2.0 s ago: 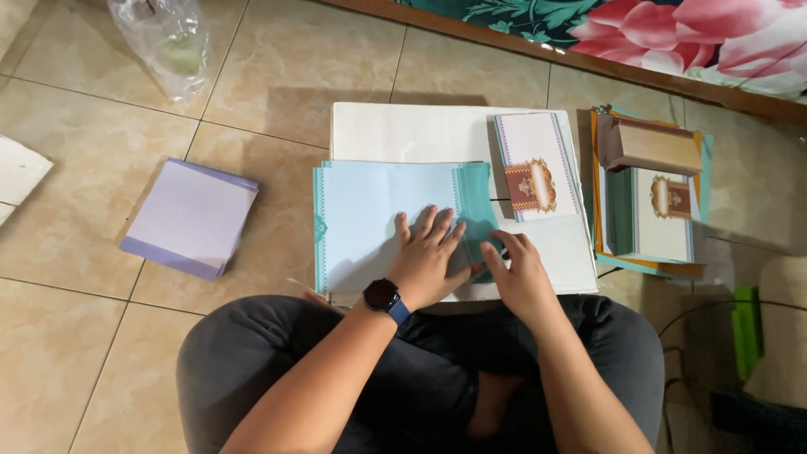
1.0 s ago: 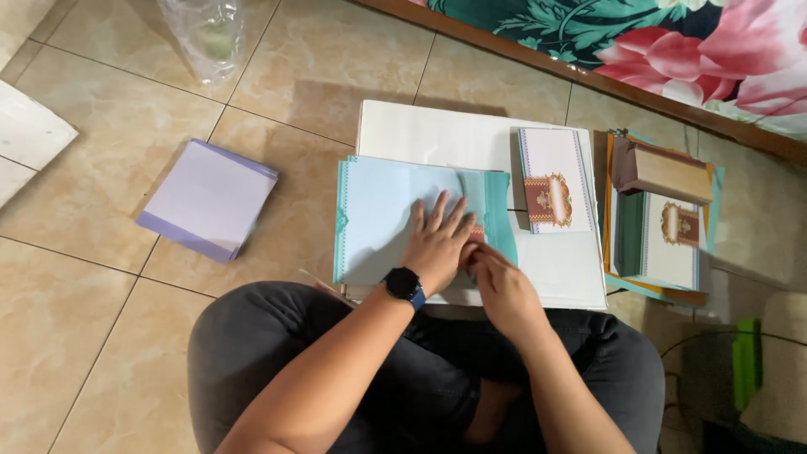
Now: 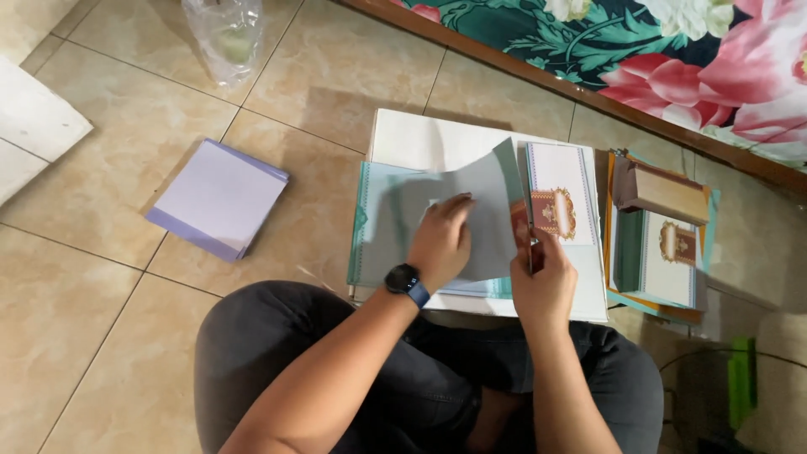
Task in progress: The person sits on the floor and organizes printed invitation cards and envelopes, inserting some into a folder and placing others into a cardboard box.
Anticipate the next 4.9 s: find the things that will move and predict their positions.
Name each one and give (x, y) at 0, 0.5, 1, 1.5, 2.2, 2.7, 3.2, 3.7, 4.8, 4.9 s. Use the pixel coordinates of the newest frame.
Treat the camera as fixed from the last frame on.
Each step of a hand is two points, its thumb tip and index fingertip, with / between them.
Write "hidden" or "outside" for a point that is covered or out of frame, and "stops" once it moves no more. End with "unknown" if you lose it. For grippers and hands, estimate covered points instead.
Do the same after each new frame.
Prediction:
teal-edged invitation card: (477, 221) (468, 235) (461, 232) (467, 232) (562, 191) stops
teal-edged invitation card: hidden (386, 215) (386, 215) (386, 215) (386, 215) (386, 215) (436, 231) (430, 230) (419, 222) (400, 227)
left hand: (459, 226)/(477, 202) (469, 238)/(474, 218) (468, 239)/(470, 209) (465, 232)/(468, 205) (468, 224)/(457, 194) (476, 232)/(469, 201) (478, 238)/(474, 207) (480, 252)/(483, 226) (425, 196)/(404, 167) (390, 197)/(374, 173)
right hand: (522, 257)/(530, 233) (448, 303)/(449, 268) (473, 221)/(489, 193) (483, 251)/(529, 231) (582, 220)/(602, 201) (533, 214)/(537, 189) (494, 263)/(514, 226) (491, 249)/(489, 223) (415, 288)/(416, 251) (376, 306)/(401, 267)

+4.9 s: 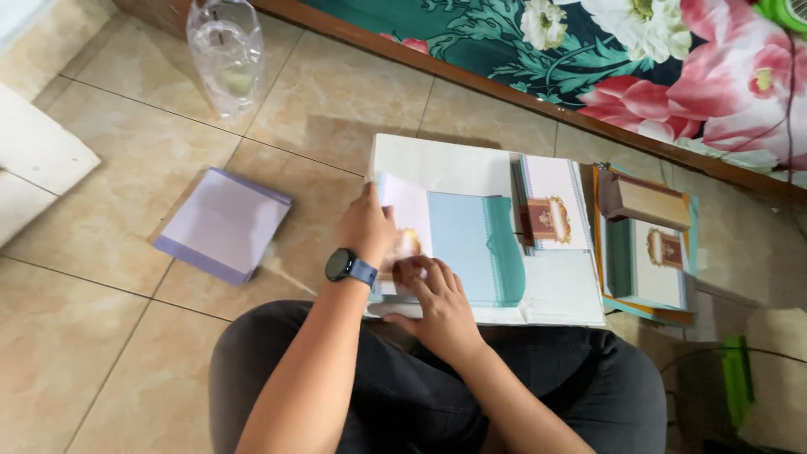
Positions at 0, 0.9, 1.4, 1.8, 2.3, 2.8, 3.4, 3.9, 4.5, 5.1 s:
teal-edged invitation card: (401, 240) (400, 242) (463, 210) (635, 172) (568, 189) stops
teal-edged invitation card: (472, 247) (472, 247) (472, 247) (472, 247) (472, 247) (438, 233) (432, 232) (452, 233) (425, 243) (438, 242)
left hand: (389, 211)/(372, 189) (399, 210)/(390, 182) (418, 195)/(388, 161) (483, 255)/(482, 230) (503, 273)/(494, 232) (499, 255)/(505, 225) (482, 251)/(485, 224) (493, 223)/(481, 194) (453, 236)/(453, 206) (448, 237)/(444, 202)
right hand: (382, 316)/(404, 277) (420, 302)/(432, 266) (484, 249)/(486, 240) (641, 214)/(660, 213) (560, 234)/(579, 221) (488, 279)/(480, 266) (497, 277)/(513, 258) (514, 265)/(513, 234) (460, 256)/(449, 240) (473, 283)/(476, 257)

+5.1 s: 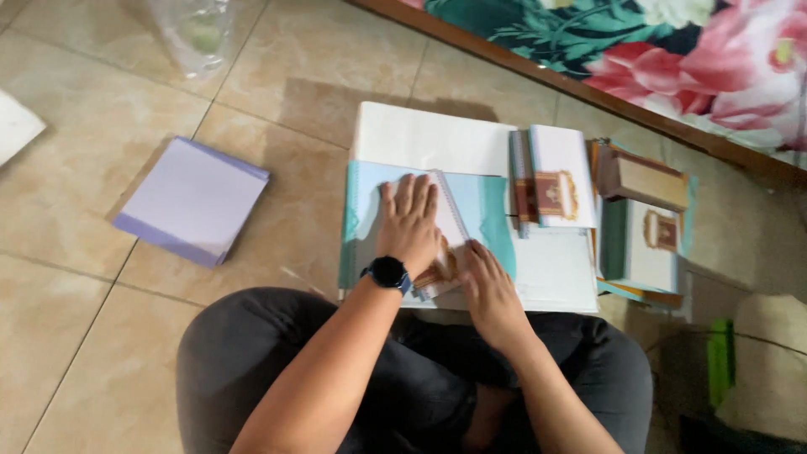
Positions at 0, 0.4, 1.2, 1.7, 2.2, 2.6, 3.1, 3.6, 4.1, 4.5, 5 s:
teal-edged invitation card: (426, 236) (436, 237) (607, 166) (576, 168) stops
teal-edged invitation card: (477, 211) (477, 211) (477, 211) (477, 211) (430, 223) stops
left hand: (436, 225)/(433, 187) (432, 221)/(427, 181) (471, 240)/(465, 204) (480, 256)/(485, 224) (471, 245)/(489, 204) (470, 246)/(503, 212) (462, 237)/(494, 207) (464, 240)/(490, 209) (465, 239)/(497, 208) (479, 241)/(482, 224) (479, 249)/(473, 231)
right hand: (462, 275)/(466, 247) (466, 240)/(475, 232) (625, 195)/(646, 175) (508, 236)/(530, 221) (500, 269)/(520, 234) (488, 277)/(503, 235) (494, 272)/(509, 248) (498, 267)/(515, 240) (502, 268)/(518, 241) (526, 275)/(536, 230) (483, 208)/(485, 170)

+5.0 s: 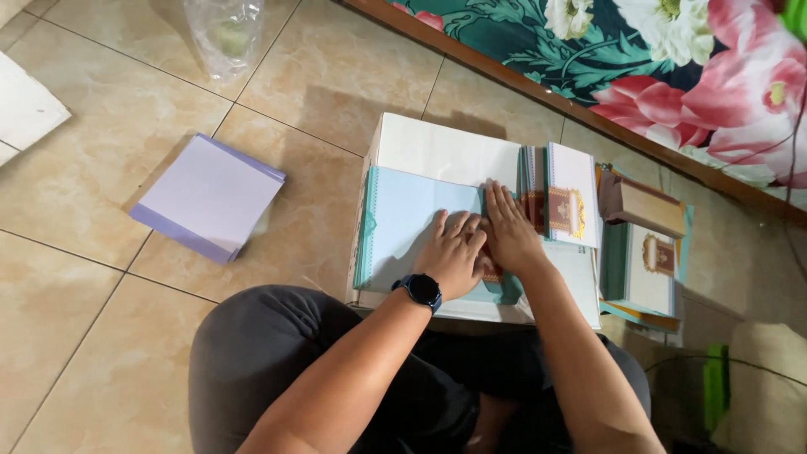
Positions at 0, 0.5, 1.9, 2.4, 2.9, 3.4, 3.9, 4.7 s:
teal-edged invitation card: (434, 233) (437, 240) (426, 243) (440, 227) (444, 229) (455, 218) (443, 218) (489, 222)
left hand: (483, 263)/(476, 246) (478, 260)/(476, 242) (441, 242)/(433, 208) (447, 227)/(445, 196) (441, 237)/(404, 226) (450, 238)/(426, 233) (436, 234)/(419, 229) (507, 251)/(482, 199)
right hand: (486, 224)/(489, 188) (495, 286)/(501, 277) (448, 246)/(464, 211) (481, 294)/(487, 264) (513, 297)/(510, 273) (508, 307)/(510, 259) (483, 309)/(497, 260) (510, 276)/(523, 255)

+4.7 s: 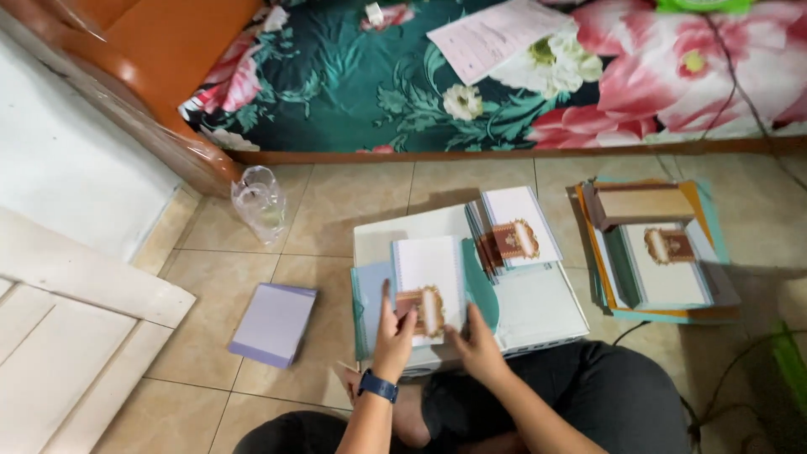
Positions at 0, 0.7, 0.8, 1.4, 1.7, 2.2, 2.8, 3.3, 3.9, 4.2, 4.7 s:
teal-edged invitation card: (427, 290) (516, 242) (516, 242) (516, 242) (516, 242) (516, 242) (516, 242) (516, 242) (516, 242) (516, 242) hidden
teal-edged invitation card: (371, 303) (371, 303) (371, 303) (352, 312) (342, 314) (359, 331) (303, 345) (302, 338) (286, 352) (317, 354) (476, 238)
left hand: (414, 314)/(386, 281) (453, 346)/(445, 310) (449, 347)/(443, 309) (431, 342)/(435, 328) (427, 341)/(436, 317) (427, 337)/(431, 314) (395, 314)/(370, 294) (362, 339)/(353, 309) (355, 336)/(338, 327) (347, 357)/(347, 350) (449, 316)/(436, 286)
right hand: (449, 332)/(464, 308) (484, 313)/(497, 289) (462, 332)/(482, 300) (451, 305)/(442, 287) (441, 313)/(439, 284) (452, 332)/(476, 311) (407, 347)/(396, 328) (394, 354)/(389, 330) (393, 410)/(391, 364) (414, 389)/(423, 350) (529, 268)/(546, 246)

